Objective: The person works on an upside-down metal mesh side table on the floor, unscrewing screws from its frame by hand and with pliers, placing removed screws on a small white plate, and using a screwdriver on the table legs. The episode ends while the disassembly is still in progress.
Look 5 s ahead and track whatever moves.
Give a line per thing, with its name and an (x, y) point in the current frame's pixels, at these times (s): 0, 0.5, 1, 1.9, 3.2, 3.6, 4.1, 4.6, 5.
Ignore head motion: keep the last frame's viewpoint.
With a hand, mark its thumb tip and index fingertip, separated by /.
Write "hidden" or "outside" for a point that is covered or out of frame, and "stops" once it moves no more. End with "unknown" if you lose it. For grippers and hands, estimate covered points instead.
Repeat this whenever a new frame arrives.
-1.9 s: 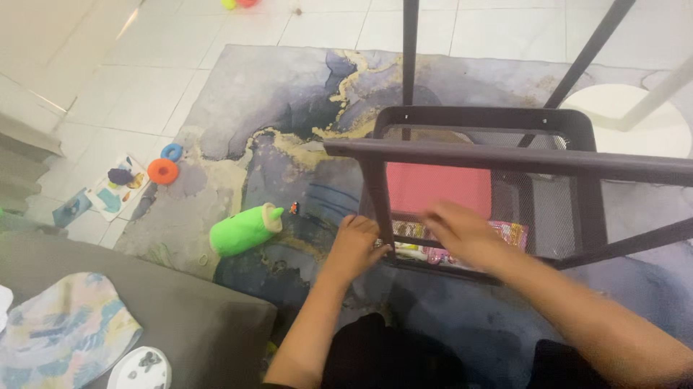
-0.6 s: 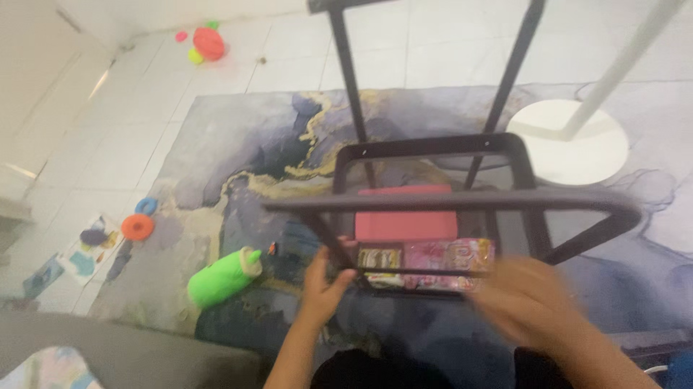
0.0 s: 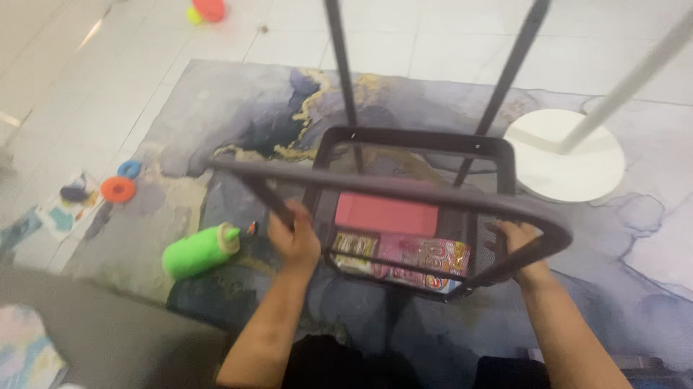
dark metal mesh side table: (409, 205) (392, 192) (379, 195) (341, 203) (328, 241) (362, 201) stops
orange-handled pliers: hidden outside outside outside outside (363, 335) (350, 320) (356, 297) (370, 225)
black hex key: hidden hidden hidden hidden (282, 337) (301, 330) (320, 322) (293, 300) (310, 289)
left hand: (300, 210)/(300, 212) (249, 133)/(236, 124) (293, 146)/(258, 122) outside (274, 348)/(276, 339) (303, 310)/(303, 311) (330, 334)/(323, 318) (294, 288)/(297, 282) (308, 278)/(310, 276)
right hand: (494, 218)/(505, 206) (428, 268)/(464, 236) (357, 279)/(353, 276) (341, 298)/(336, 279) outside/(269, 323) (345, 321)/(341, 301) (328, 307)/(334, 288) (354, 264)/(344, 261) (380, 240)/(370, 212)

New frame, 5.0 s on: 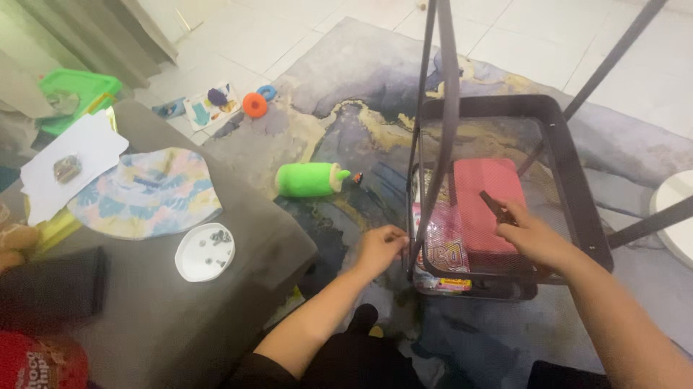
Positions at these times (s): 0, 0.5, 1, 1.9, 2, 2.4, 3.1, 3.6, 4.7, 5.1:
orange-handled pliers: (499, 212) (484, 223) (479, 223) (478, 228) (481, 223) (488, 210) (494, 219) (486, 208) (449, 214) (448, 208)
black hex key: (403, 249) (411, 239) (415, 240) (408, 237) (407, 238) (411, 240) stops
left hand: (405, 238)/(406, 237) (413, 238)/(413, 239) (416, 238)/(413, 238) (402, 238)/(411, 234) stops
right hand: (500, 231)/(496, 202) (484, 239)/(481, 210) (476, 239)/(471, 211) (507, 253)/(512, 245) (515, 235)/(518, 230) (520, 199)/(513, 205) (511, 186)/(495, 187) (515, 191)/(502, 163) (437, 212)/(457, 175) (436, 212)/(461, 177)

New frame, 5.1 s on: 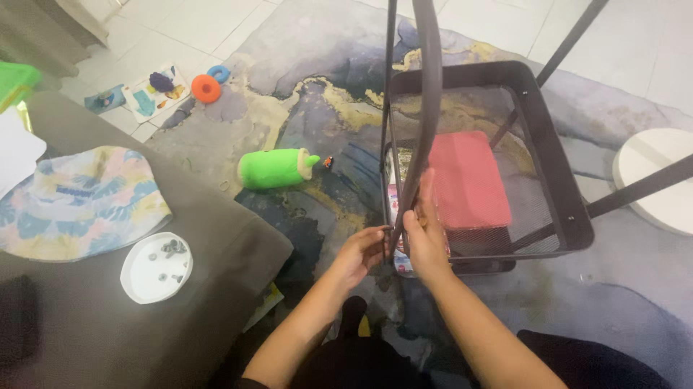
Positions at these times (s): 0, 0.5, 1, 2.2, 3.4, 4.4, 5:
left hand: (379, 233)/(389, 228) (378, 233)/(387, 229) (387, 251)/(392, 224) (384, 230)/(390, 245) (385, 195)/(379, 185) (391, 216)/(390, 213) (390, 248)/(394, 238)
right hand: (406, 211)/(429, 170) (407, 207)/(405, 182) (410, 198)/(410, 185) (430, 199)/(418, 185) (431, 198)/(417, 183) (431, 188)/(428, 168) (434, 176)/(421, 172)

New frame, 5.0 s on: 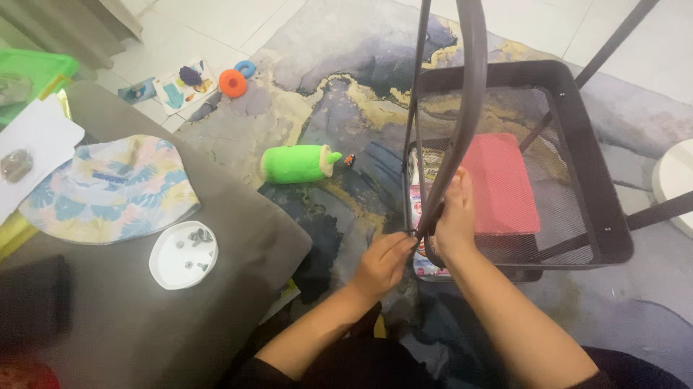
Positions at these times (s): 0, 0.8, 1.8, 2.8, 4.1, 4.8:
orange-handled pliers: hidden hidden (455, 194) (448, 211) (434, 195) (430, 194)
left hand: (408, 249)/(412, 240) (412, 240)/(413, 251) (412, 248)/(410, 238) (407, 258)/(408, 244) (397, 230)/(404, 249) (395, 223)/(401, 218)
right hand: (457, 178)/(443, 174) (443, 181)/(436, 175) (436, 177)/(442, 166) (458, 189)/(446, 189) (439, 193)/(439, 194) (423, 196)/(428, 198)

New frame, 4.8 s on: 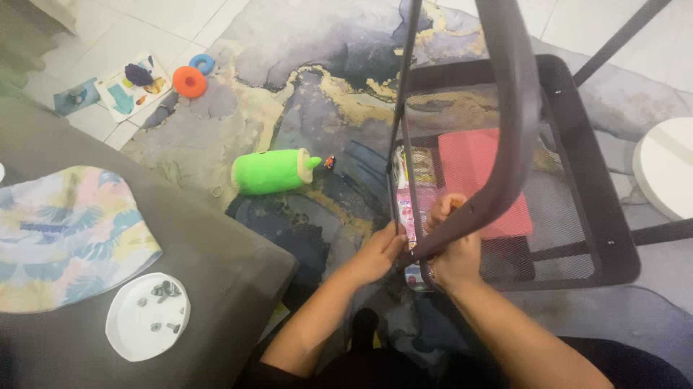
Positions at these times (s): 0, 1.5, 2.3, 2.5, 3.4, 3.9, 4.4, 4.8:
dark metal mesh side table: (514, 175) (501, 200) (522, 189) stops
orange-handled pliers: (446, 214) outside (602, 269) (614, 265) (579, 275) (550, 218) (563, 230) (597, 237)
black hex key: hidden (575, 231) (599, 207) (624, 213) hidden hidden (618, 260) (633, 259)
left hand: (401, 238)/(406, 232) (601, 301)/(599, 242) (610, 210)/(599, 233) (623, 234)/(614, 226) (608, 244)/(601, 214) (552, 193)/(534, 174) (562, 204)/(571, 188) (583, 239)/(608, 233)
right hand: (440, 217)/(444, 217) outside/(669, 254) (613, 295)/(619, 279) (608, 289)/(619, 279) (683, 252)/(671, 244) (594, 258)/(601, 242) (589, 267)/(592, 255) (605, 268)/(602, 252)

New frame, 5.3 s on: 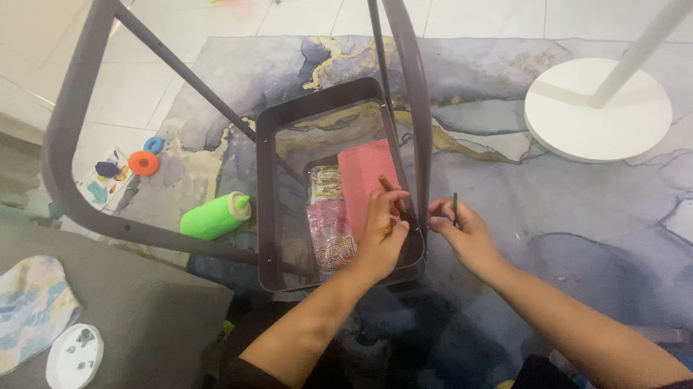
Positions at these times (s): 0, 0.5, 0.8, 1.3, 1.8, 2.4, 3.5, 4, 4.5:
orange-handled pliers: (394, 203) (399, 217) (393, 221) (390, 221) (388, 222) (395, 216) stops
black hex key: (455, 209) (448, 218) (441, 226) (435, 230) (430, 234) (430, 239) (432, 230) (428, 229) (432, 235)
left hand: (405, 224)/(406, 195) (425, 232)/(394, 197) (414, 227)/(400, 212) (382, 212)/(374, 206) (375, 220)/(376, 199) (402, 219)/(381, 192) (415, 216)/(404, 199) stops
right hand: (433, 222)/(432, 214) (443, 222)/(437, 232) (440, 229)/(448, 243) (437, 239)/(443, 243) (436, 233)/(438, 239) (437, 238)/(437, 245) (436, 233)/(428, 228) (433, 234)/(426, 228) (441, 233)/(434, 233)

